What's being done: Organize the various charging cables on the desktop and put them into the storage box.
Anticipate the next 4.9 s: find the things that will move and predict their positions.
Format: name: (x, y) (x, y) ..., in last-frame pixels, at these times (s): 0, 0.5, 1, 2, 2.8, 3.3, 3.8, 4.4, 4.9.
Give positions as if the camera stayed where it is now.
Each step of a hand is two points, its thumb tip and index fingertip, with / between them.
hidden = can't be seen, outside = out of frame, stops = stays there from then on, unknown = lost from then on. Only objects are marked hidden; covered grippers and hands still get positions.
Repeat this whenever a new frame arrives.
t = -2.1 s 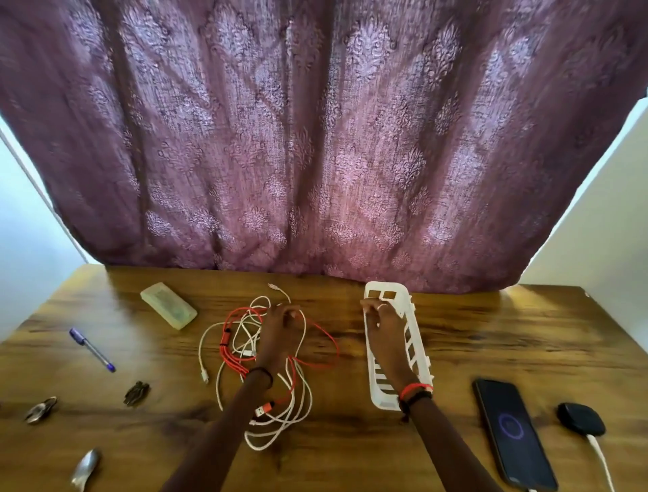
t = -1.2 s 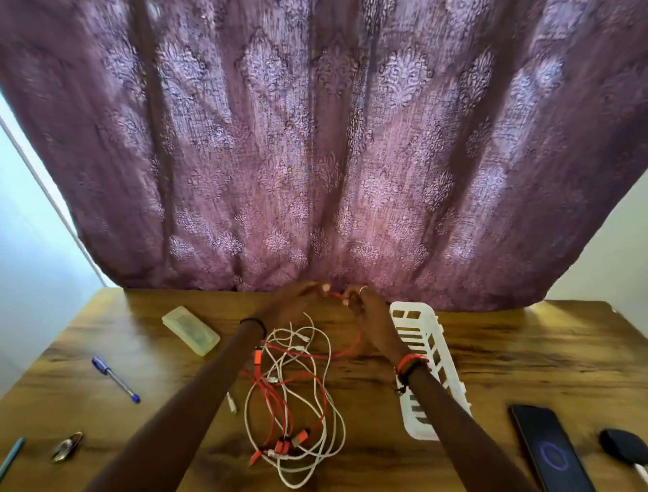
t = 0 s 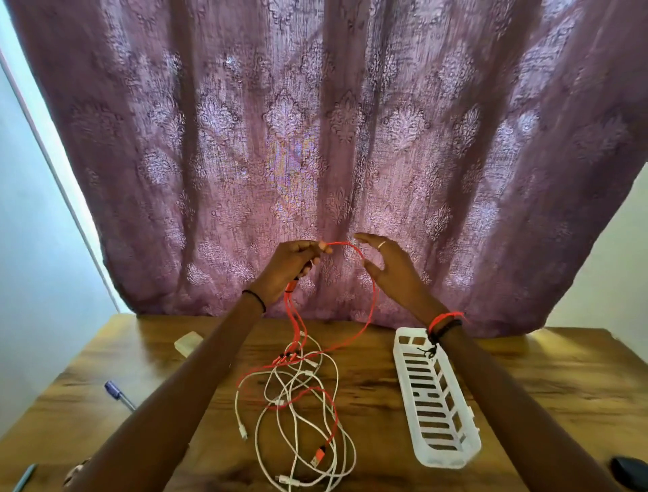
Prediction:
red multi-head charging cable: (309, 330) (334, 328) (329, 313) (352, 283) (339, 286) (332, 294) (345, 276) (356, 291) (349, 279)
left hand: (321, 245)/(329, 251) (341, 258)/(351, 263) (337, 271)/(350, 281) (345, 297)/(358, 314) (320, 250)/(332, 240) (329, 256)/(337, 252) (346, 274)/(351, 284) (351, 262)/(366, 279) (333, 258)/(344, 268)
right hand: (366, 262)/(356, 237) (368, 246)/(359, 238) (383, 256)/(375, 232) (379, 255)/(371, 245) (345, 298)/(349, 302) (343, 304)/(346, 297) (345, 284)/(341, 282) (350, 268)/(359, 260) (357, 255)/(354, 252)

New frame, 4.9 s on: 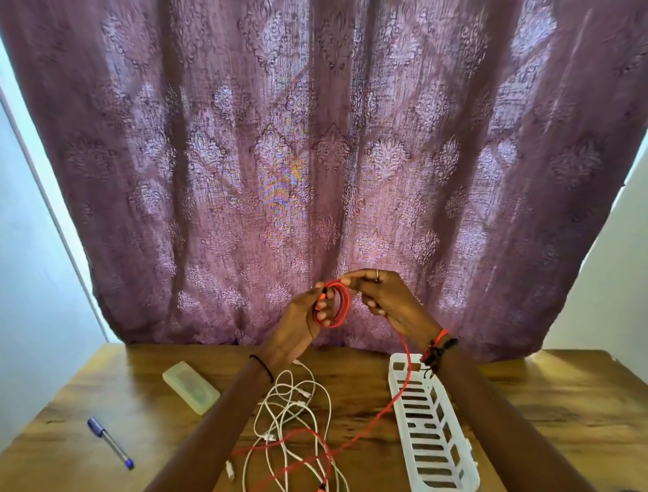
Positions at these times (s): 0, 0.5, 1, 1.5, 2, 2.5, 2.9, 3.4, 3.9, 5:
red multi-head charging cable: (336, 306) (310, 289) (326, 278) (339, 288) (347, 295) (338, 303) (326, 275) (305, 243) (328, 241) (342, 276)
left hand: (321, 285)/(331, 296) (296, 274)/(302, 273) (324, 272)/(337, 265) (344, 288)/(343, 285) (343, 286)/(351, 302) (334, 284)/(332, 297) (321, 260)/(321, 264) (286, 229)/(307, 218) (332, 243)/(339, 243) (333, 269)/(353, 283)
right hand: (344, 282)/(341, 280) (334, 303)/(330, 295) (336, 322)/(331, 316) (349, 323)/(345, 324) (350, 286)/(353, 300) (340, 278)/(348, 285) (338, 248)/(344, 249) (331, 269)/(326, 271) (326, 290)/(326, 292) (343, 252)/(349, 251)

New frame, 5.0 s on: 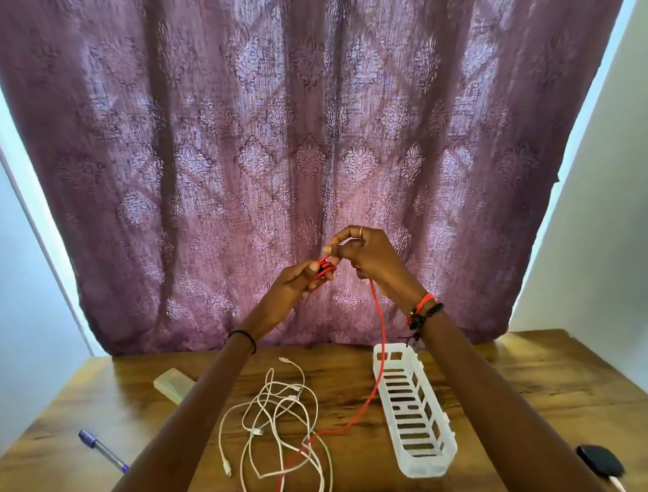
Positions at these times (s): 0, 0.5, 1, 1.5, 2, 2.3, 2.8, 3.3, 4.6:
red multi-head charging cable: (325, 269) (310, 253) (294, 235) (324, 250) (335, 267) (316, 250) (304, 252) (330, 288) (328, 305)
left hand: (317, 263)/(335, 275) (293, 240)/(309, 236) (281, 220)/(296, 213) (325, 249)/(328, 245) (327, 247)/(352, 258) (303, 237)/(329, 232) (296, 236)/(312, 232) (330, 284)/(335, 297) (327, 296)/(336, 300)
right hand: (325, 247)/(330, 246) (328, 245)/(324, 240) (324, 284)/(313, 277) (337, 263)/(335, 261) (350, 236)/(348, 233) (340, 253)/(336, 253) (322, 293)/(319, 301) (337, 295)/(326, 291) (332, 302)/(324, 291)

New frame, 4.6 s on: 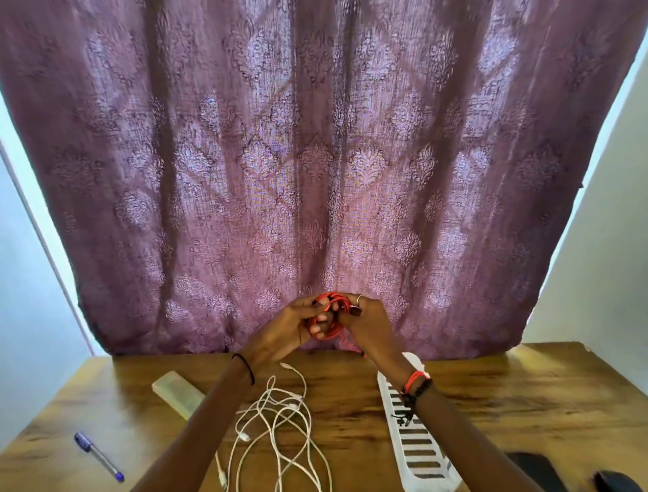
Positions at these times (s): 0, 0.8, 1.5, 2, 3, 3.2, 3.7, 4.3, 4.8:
red multi-head charging cable: (331, 314) (329, 308) (332, 302) (315, 301) (327, 302) (327, 305) (329, 308) (318, 305) (323, 311)
left hand: (330, 305)/(339, 310) (322, 294)/(337, 289) (327, 292)/(337, 287) (307, 293)/(316, 290) (328, 297)/(332, 289) (325, 297)/(328, 287) (325, 300)/(326, 291) (313, 299)/(313, 289) (315, 313)/(323, 310)
right hand: (334, 311)/(327, 298) (338, 311)/(336, 298) (349, 284)/(345, 283) (350, 294)/(345, 290) (331, 299)/(327, 306) (334, 305)/(330, 306) (327, 314)/(328, 311) (344, 306)/(342, 308) (337, 313)/(330, 319)

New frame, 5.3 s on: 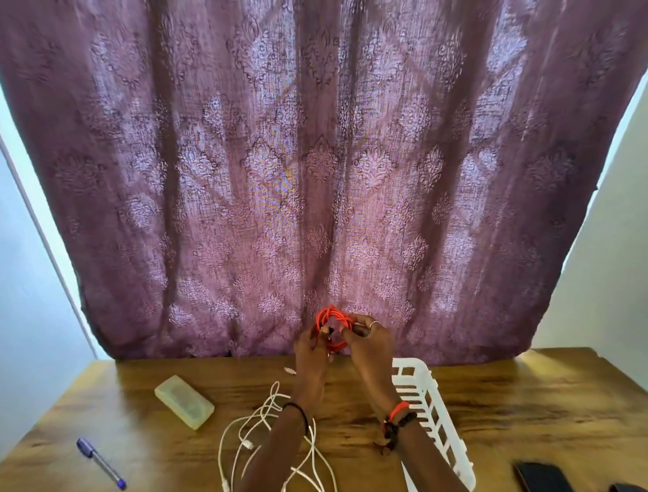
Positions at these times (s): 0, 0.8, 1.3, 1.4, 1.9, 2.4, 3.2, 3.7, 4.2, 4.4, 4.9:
red multi-head charging cable: (332, 328) (341, 324) (331, 324) (337, 326) (381, 369) (399, 386) (411, 384) (401, 392) (403, 394) stops
left hand: (328, 323)/(334, 324) (333, 328)/(340, 320) (334, 331)/(342, 334) (339, 335)/(350, 341) (368, 369)/(372, 366) (391, 379)/(391, 375) (397, 398)/(404, 400) (400, 401)/(405, 401) (398, 402)/(402, 402) (398, 399)/(402, 400) (315, 382)/(319, 373)
right hand: (338, 326)/(342, 317) (337, 322)/(340, 307) (343, 347)/(353, 331) (344, 347)/(352, 338) (382, 367)/(385, 356) (401, 393)/(400, 378) (421, 374)/(419, 373) (405, 372)/(399, 382) (414, 366)/(408, 371) (417, 362)/(413, 368) (373, 373)/(369, 374)

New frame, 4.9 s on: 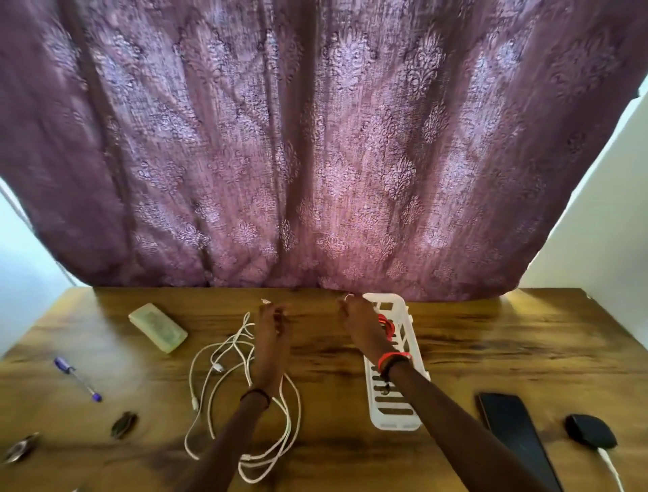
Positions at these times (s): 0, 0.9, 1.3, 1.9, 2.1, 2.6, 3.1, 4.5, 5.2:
white charging cable: (238, 375) (259, 351) (249, 323) (283, 301) (274, 292) (311, 292) (311, 267) (310, 269) (288, 232)
left hand: (282, 314)/(287, 305) (264, 307)/(264, 317) (243, 266)/(252, 278) (263, 250)/(263, 251) (261, 219)/(262, 208) (274, 170)/(297, 172) (256, 164)/(267, 160) (277, 200)/(281, 208) (263, 179)/(276, 164)
right hand: (345, 307)/(342, 308) (266, 306)/(268, 299) (305, 229)/(301, 225) (302, 213)/(297, 214) (300, 210)/(292, 208) (315, 209)/(307, 209) (302, 239)/(307, 243) (304, 195)/(296, 181) (286, 237)/(288, 230)

